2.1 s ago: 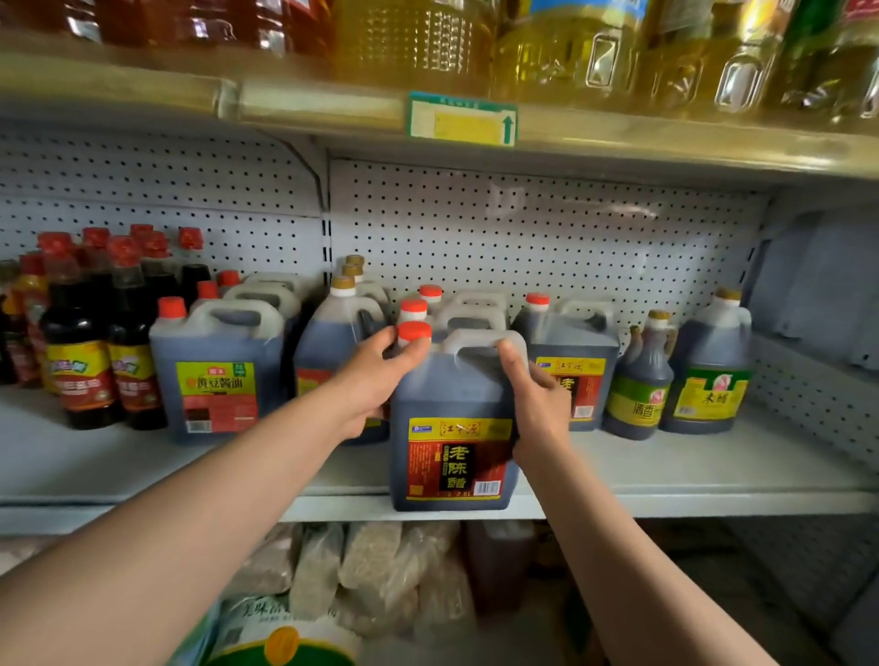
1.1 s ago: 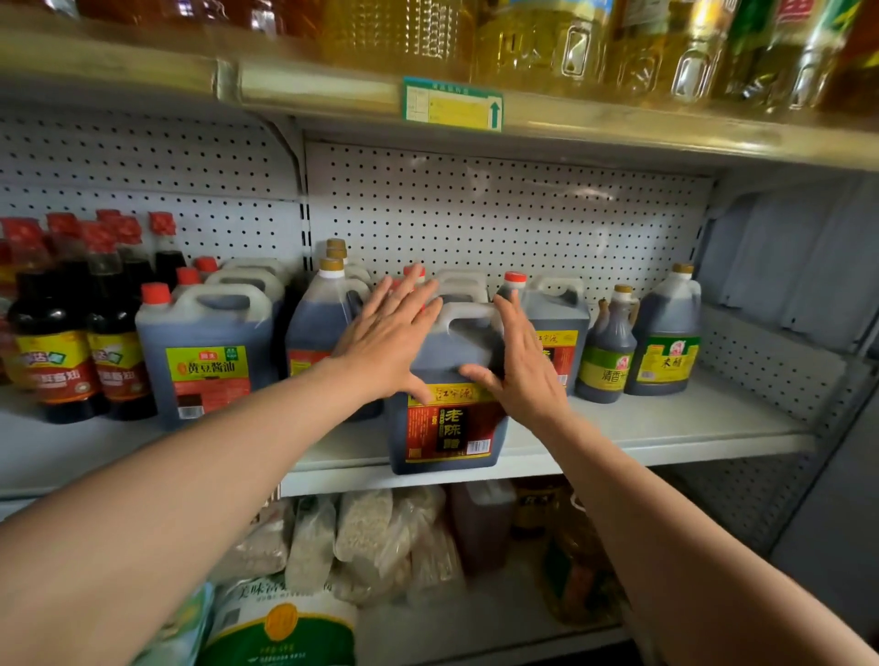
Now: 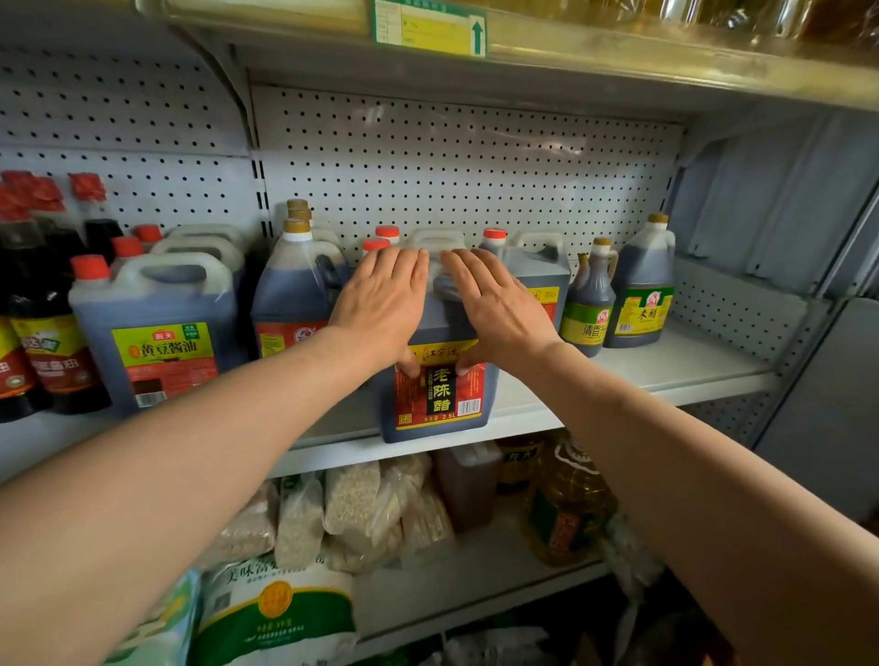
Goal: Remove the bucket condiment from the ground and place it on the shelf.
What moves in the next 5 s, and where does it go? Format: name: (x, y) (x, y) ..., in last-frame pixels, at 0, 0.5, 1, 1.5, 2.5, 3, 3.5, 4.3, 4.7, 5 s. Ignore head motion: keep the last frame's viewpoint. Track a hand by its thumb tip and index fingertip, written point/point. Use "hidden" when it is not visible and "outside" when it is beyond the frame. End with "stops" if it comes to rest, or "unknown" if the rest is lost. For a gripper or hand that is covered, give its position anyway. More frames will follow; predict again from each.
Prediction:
dark vinegar jug with red cap: (438, 368) (432, 345) (419, 328) stops
dark vinegar jug with red cap: (423, 254) (422, 238) (413, 227) (422, 221) (416, 220) (413, 230) (412, 231) (410, 232) (413, 228) (406, 230)
dark vinegar jug with red cap: (423, 239) (418, 229) (412, 220) (418, 215) (415, 214) (403, 223) (395, 226) stops
left hand: (419, 372)/(418, 244) (413, 355)/(411, 238) (404, 334)/(402, 230) (410, 332)/(405, 226) (442, 261)/(413, 226) (399, 216)/(384, 226) (400, 217)/(387, 233) (398, 217)/(392, 237) (426, 258)/(400, 217) (413, 329)/(401, 227)
right hand: (455, 375)/(454, 250) (446, 356)/(446, 238) (436, 336)/(432, 232) (434, 333)/(430, 230) (433, 266)/(431, 222) (422, 210)/(432, 209) (415, 184)/(421, 219) (412, 187)/(409, 227) (434, 291)/(429, 225) (442, 312)/(436, 222)

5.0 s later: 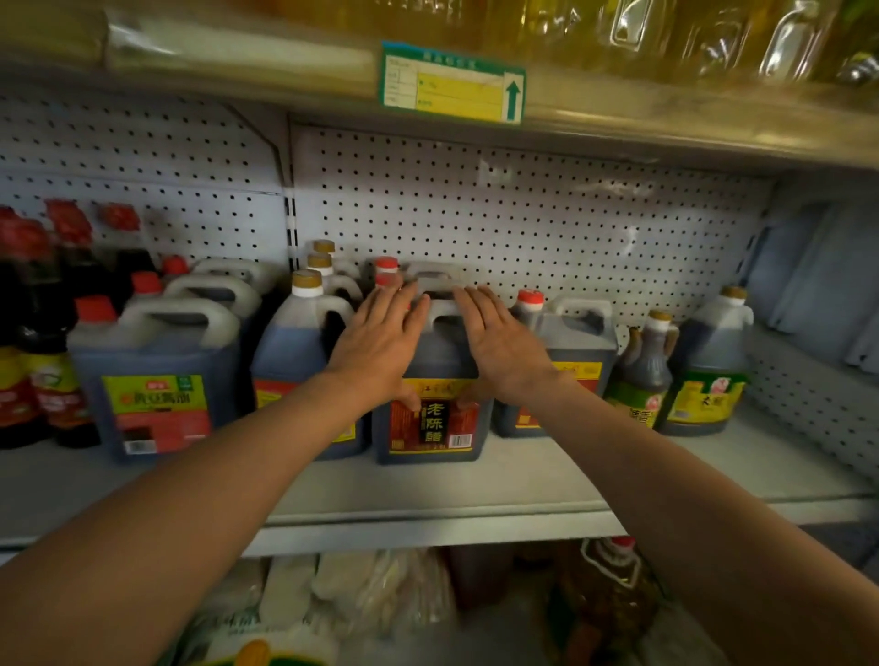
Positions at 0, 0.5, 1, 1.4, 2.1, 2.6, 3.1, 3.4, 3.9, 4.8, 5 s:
left hand: (423, 402)/(422, 288) (417, 393)/(422, 284) (414, 393)/(418, 286) (248, 559)/(250, 468) outside outside outside outside outside outside outside
right hand: (461, 383)/(463, 283) (454, 393)/(461, 289) (451, 403)/(469, 289) (361, 572)/(390, 455) outside outside outside outside outside outside outside

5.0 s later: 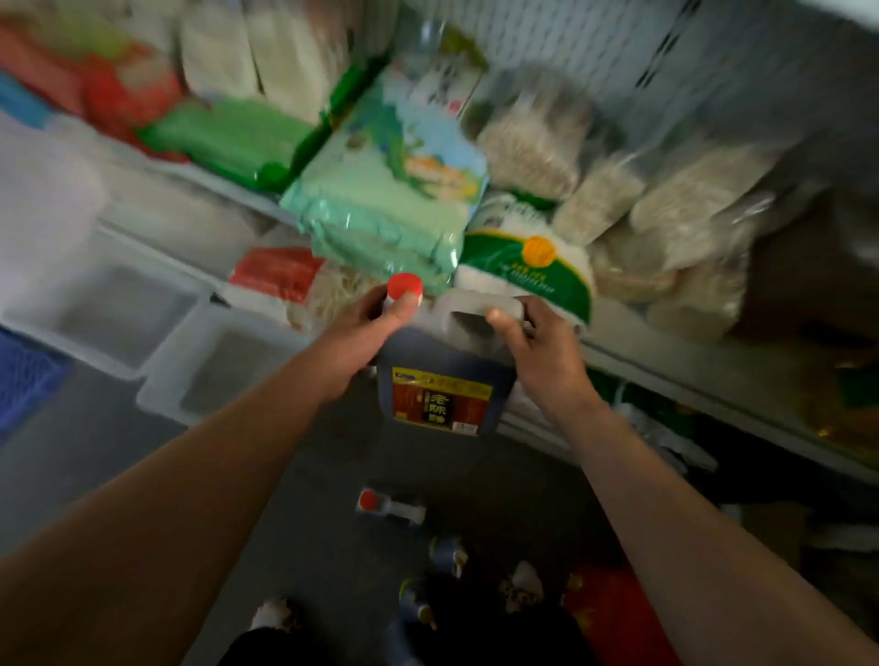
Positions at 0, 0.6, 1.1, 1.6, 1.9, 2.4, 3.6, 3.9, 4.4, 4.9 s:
dark vinegar jug with red cap: (446, 364) outside outside outside outside outside hidden hidden hidden hidden
dark vinegar jug with red cap: (393, 508) (393, 508) (393, 508) (393, 508) (393, 508) (393, 508) (393, 508) (393, 508) (391, 509) (397, 474)

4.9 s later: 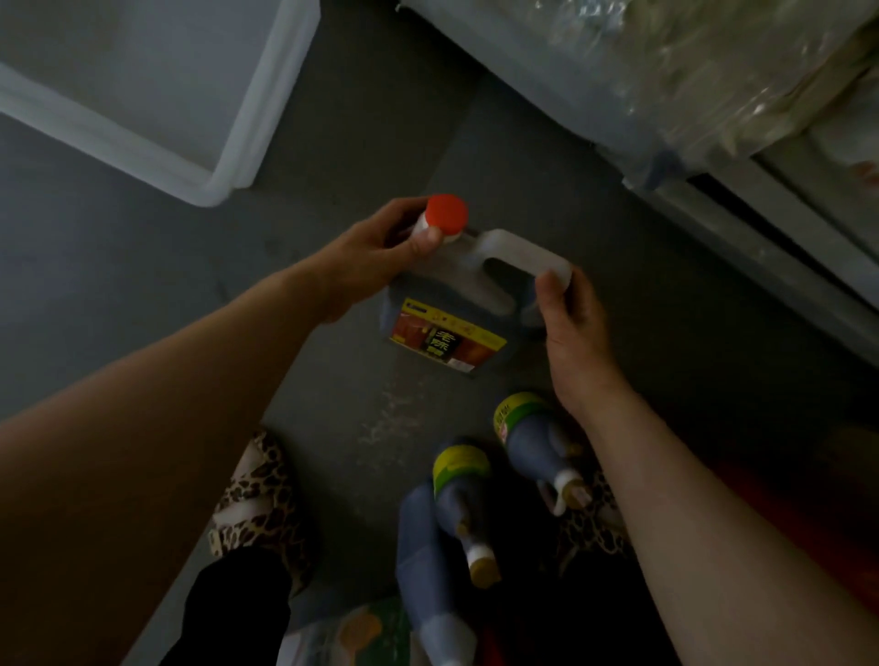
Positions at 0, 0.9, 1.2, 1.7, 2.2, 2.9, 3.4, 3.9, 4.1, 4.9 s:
dark vinegar jug with red cap: (464, 291) (501, 348) hidden hidden hidden hidden hidden hidden hidden hidden
left hand: (439, 233)/(441, 208) (420, 164)/(425, 177) unknown
right hand: (536, 276)/(536, 264) (626, 193)/(608, 201) unknown

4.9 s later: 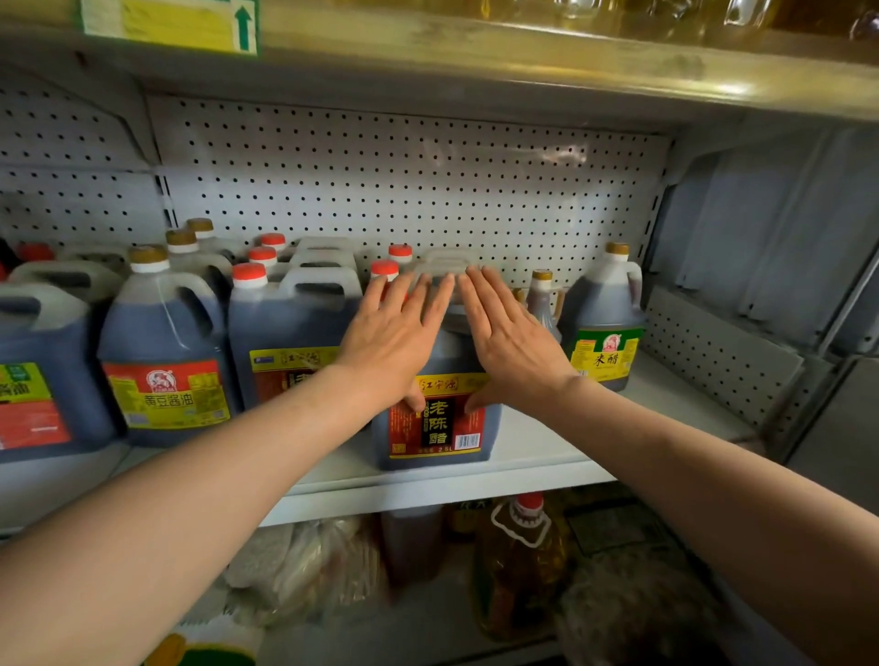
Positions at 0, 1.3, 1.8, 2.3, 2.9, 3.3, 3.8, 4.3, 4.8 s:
dark vinegar jug with red cap: (437, 275) (424, 261) (431, 253) (435, 259) (426, 259) (420, 257) (418, 257) (413, 262) (407, 268)
dark vinegar jug with red cap: (437, 384) (425, 354) (427, 347) (428, 352) stops
dark vinegar jug with red cap: (435, 258) (428, 247) (433, 237) (427, 242) (423, 243) (409, 243) (410, 243) (404, 247) (399, 252)
left hand: (426, 402)/(444, 266) (416, 370)/(422, 259) (448, 297)/(436, 252) (438, 258)/(422, 247) (436, 248)/(406, 251) (437, 247)/(402, 249) (436, 245)/(400, 257) (417, 215)/(388, 195) (222, 364)/(197, 308)
right hand: (463, 409)/(470, 275) (448, 372)/(451, 260) (456, 253)/(469, 227) (446, 212)/(458, 225) (438, 200)/(449, 233) (447, 211)/(441, 231) (438, 210)/(438, 234) (449, 213)/(464, 209) (307, 343)/(323, 297)

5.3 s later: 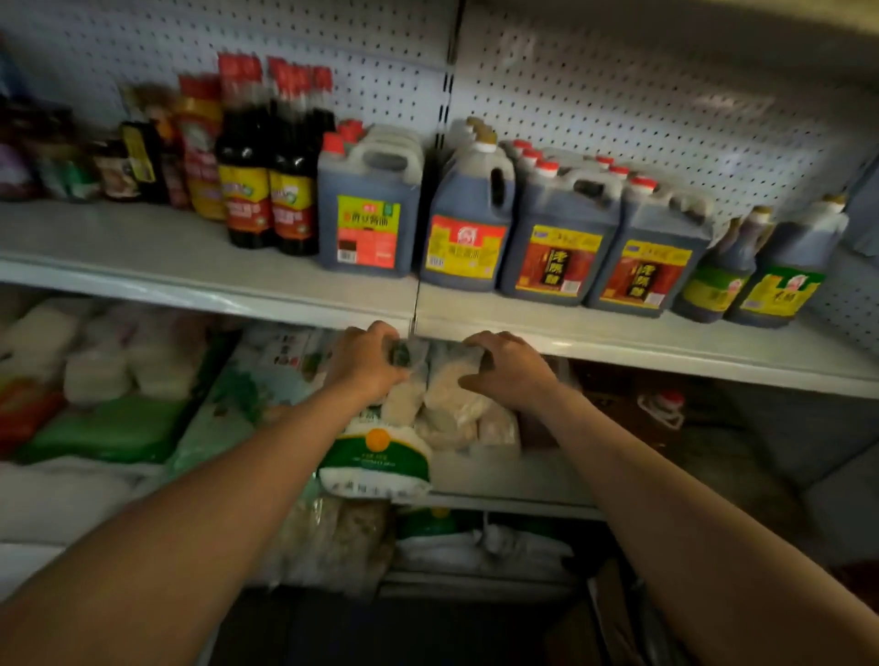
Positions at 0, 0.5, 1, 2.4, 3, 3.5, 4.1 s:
small vinegar bottle with green-yellow label: hidden outside outside outside outside (383, 604) (527, 364)
left hand: (407, 373)/(394, 337) (393, 491)/(376, 458) outside outside outside (370, 552)/(368, 567) (544, 327)/(519, 312)
right hand: (459, 383)/(466, 345) (432, 486)/(436, 449) (409, 643)/(418, 630) outside outside (380, 631)/(389, 592) (523, 386)/(533, 359)

